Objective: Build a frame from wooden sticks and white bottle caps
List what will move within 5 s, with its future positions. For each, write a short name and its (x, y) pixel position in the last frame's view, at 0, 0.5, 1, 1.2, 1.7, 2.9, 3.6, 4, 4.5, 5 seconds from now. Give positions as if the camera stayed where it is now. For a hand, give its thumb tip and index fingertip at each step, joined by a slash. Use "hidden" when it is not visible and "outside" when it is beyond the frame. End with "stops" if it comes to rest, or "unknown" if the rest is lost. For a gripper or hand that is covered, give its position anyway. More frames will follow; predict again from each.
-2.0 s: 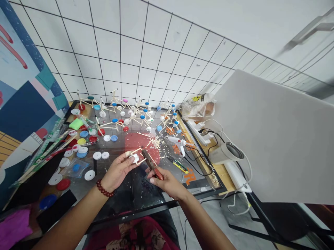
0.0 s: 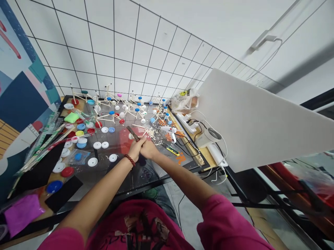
red-handled pliers: (135, 136) (152, 134) (159, 147) (158, 147) hidden hidden hidden (159, 149) stops
white bottle cap with wooden stick frame: (130, 137) (133, 137) (135, 138) (135, 133) (146, 138) (148, 140) (146, 143) (140, 139) (153, 148) (156, 151)
left hand: (147, 136)/(144, 142) (132, 132)/(132, 132) (133, 139)/(135, 136) (132, 133)/(131, 126) (140, 138)/(139, 131) (142, 138)/(138, 134) (142, 139)/(137, 135) (137, 136)/(133, 133) (148, 144)/(146, 139) (149, 144)/(148, 140)
right hand: (138, 148)/(137, 145) (152, 146)/(154, 142) (157, 153)/(166, 150) (157, 153)/(165, 150) (155, 140)/(152, 140) (146, 141)/(146, 142) (141, 144)/(141, 144) (163, 132)/(163, 137) (153, 136)/(151, 136) (153, 137)/(152, 140)

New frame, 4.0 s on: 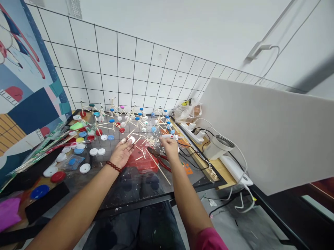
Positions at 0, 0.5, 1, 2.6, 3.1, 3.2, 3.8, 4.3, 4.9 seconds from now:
white bottle cap with wooden stick frame: (131, 140) (141, 148) (143, 152) (136, 151) (137, 152) (138, 151) (133, 149) (129, 153) (134, 161)
left hand: (132, 141)/(129, 138) (144, 149)/(142, 144) (145, 148)/(145, 146) (137, 143)/(139, 144) (140, 144)/(141, 144) (140, 143)/(141, 144) (136, 143)/(137, 140) (133, 147)/(133, 145) (139, 150)/(139, 155)
right hand: (160, 137)/(162, 143) (150, 140)/(148, 142) (149, 141)/(148, 145) unknown

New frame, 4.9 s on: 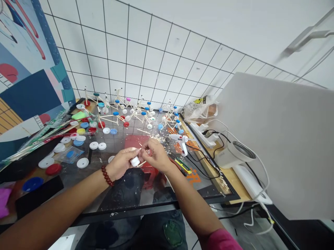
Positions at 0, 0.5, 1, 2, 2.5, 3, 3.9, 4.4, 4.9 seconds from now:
white bottle cap with wooden stick frame: (135, 161) (133, 157) (132, 151) (129, 143) (135, 148) (136, 151) (128, 148) (134, 152) (137, 148)
left hand: (143, 151)/(141, 155) (137, 146)/(138, 149) (130, 141)/(135, 141) (131, 142)/(129, 136) (136, 147)/(138, 141) (138, 149)/(140, 144) (130, 142)/(132, 139) (135, 145)/(138, 143) (142, 155)/(138, 139)
right hand: (144, 151)/(144, 152) (143, 154)/(143, 156) (141, 148)/(142, 150) (149, 154)/(150, 157) (145, 147)/(146, 145) (145, 148)/(145, 147) (144, 155)/(142, 156) (141, 150)/(142, 150) (145, 146)/(144, 145)

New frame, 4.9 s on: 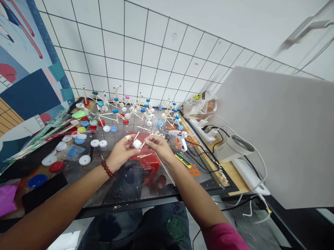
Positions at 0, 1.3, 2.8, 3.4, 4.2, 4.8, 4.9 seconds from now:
white bottle cap with wooden stick frame: (137, 144) (133, 142) (129, 157) stops
short wooden stick: (146, 141) (149, 135) (137, 155) (140, 157) (137, 155) (143, 152) (141, 153)
left hand: (142, 150)/(138, 136) (135, 141)/(136, 136) (126, 165)/(135, 147) (128, 161)/(132, 148) (131, 161)/(132, 151) stops
right hand: (145, 142)/(144, 141) (147, 138)/(147, 140) (145, 158)/(141, 158) (145, 163)/(143, 156) (140, 161)/(139, 158) (146, 154)/(142, 152) (145, 155)/(141, 154)

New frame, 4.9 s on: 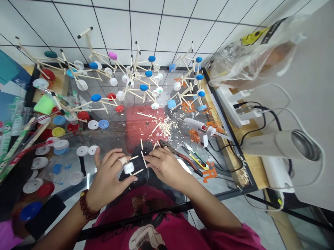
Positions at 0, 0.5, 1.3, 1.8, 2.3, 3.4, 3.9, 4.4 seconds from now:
white bottle cap with wooden stick frame: (129, 167) (130, 167) (128, 166) (127, 166) (125, 163) stops
short wooden stick: (144, 160) (142, 160) (144, 160) (141, 161) (144, 173) (142, 200) (114, 151) (120, 149)
left hand: (135, 174)/(131, 160) (136, 173)/(133, 159) (135, 172)/(133, 157) (132, 173)/(133, 160) (131, 173)/(127, 155) (129, 186)/(130, 185) (107, 143)/(109, 144) (114, 137)/(116, 136)
right hand: (150, 163)/(144, 161) (148, 164)/(143, 162) (148, 164)/(143, 162) (142, 166)/(146, 163) (154, 170)/(151, 170) (162, 191)/(157, 188) unknown

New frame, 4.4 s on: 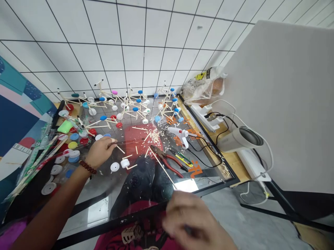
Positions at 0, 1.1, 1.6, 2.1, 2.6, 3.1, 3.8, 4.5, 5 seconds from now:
red-handled pliers: (164, 156) (164, 156) (164, 156) (163, 159) (150, 173) (153, 186) (151, 190) (154, 197) (147, 182)
short wooden stick: (147, 136) (148, 134) (144, 141) (131, 164) (136, 181) (136, 185) (134, 189) (135, 189) hidden
left hand: (116, 143)/(118, 144) (146, 137)/(144, 139) (142, 148)/(140, 148) (132, 172)/(137, 164) (135, 181)/(139, 188) (137, 184)/(145, 185) (138, 185)/(141, 191) (140, 189)/(146, 203) (135, 177)/(139, 187)
right hand: (165, 222)/(162, 225) (173, 170)/(171, 167) (175, 164)/(174, 167) (163, 170)/(170, 172) (162, 215)/(147, 186) (174, 221)/(147, 195) (166, 213)/(152, 201) (169, 220)/(160, 208) (159, 202)/(154, 194)

